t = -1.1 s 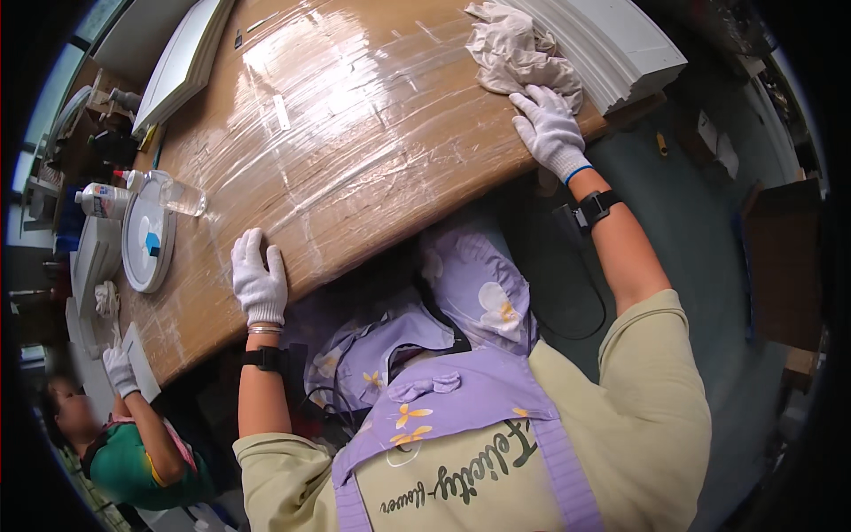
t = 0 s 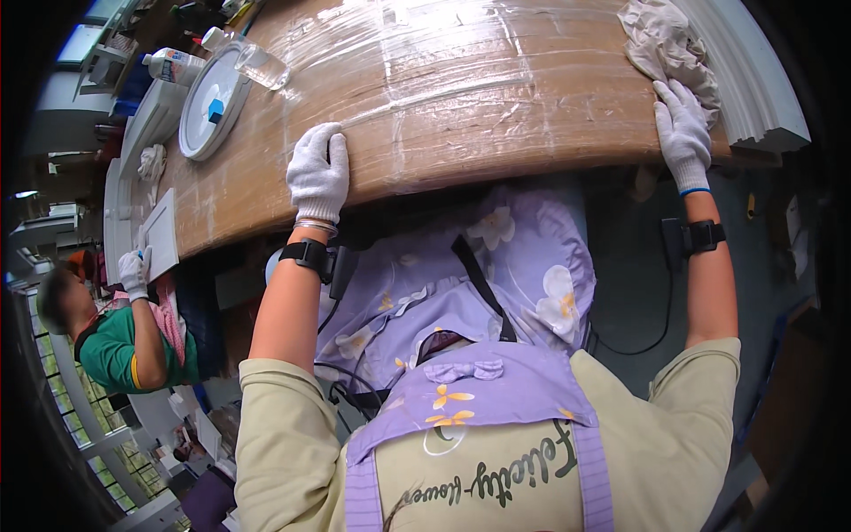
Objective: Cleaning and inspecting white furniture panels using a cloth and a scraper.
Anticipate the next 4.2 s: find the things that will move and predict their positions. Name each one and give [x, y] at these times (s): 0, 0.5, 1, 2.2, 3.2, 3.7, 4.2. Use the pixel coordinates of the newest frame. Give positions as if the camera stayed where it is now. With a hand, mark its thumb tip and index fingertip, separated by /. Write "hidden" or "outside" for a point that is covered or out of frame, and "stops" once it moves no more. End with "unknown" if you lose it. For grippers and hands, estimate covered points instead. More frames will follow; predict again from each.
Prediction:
right hand: [660, 102]/[660, 82] [656, 101]/[658, 82] [656, 98]/[658, 80] [658, 97]/[661, 83] [605, 95]/[614, 80] stops

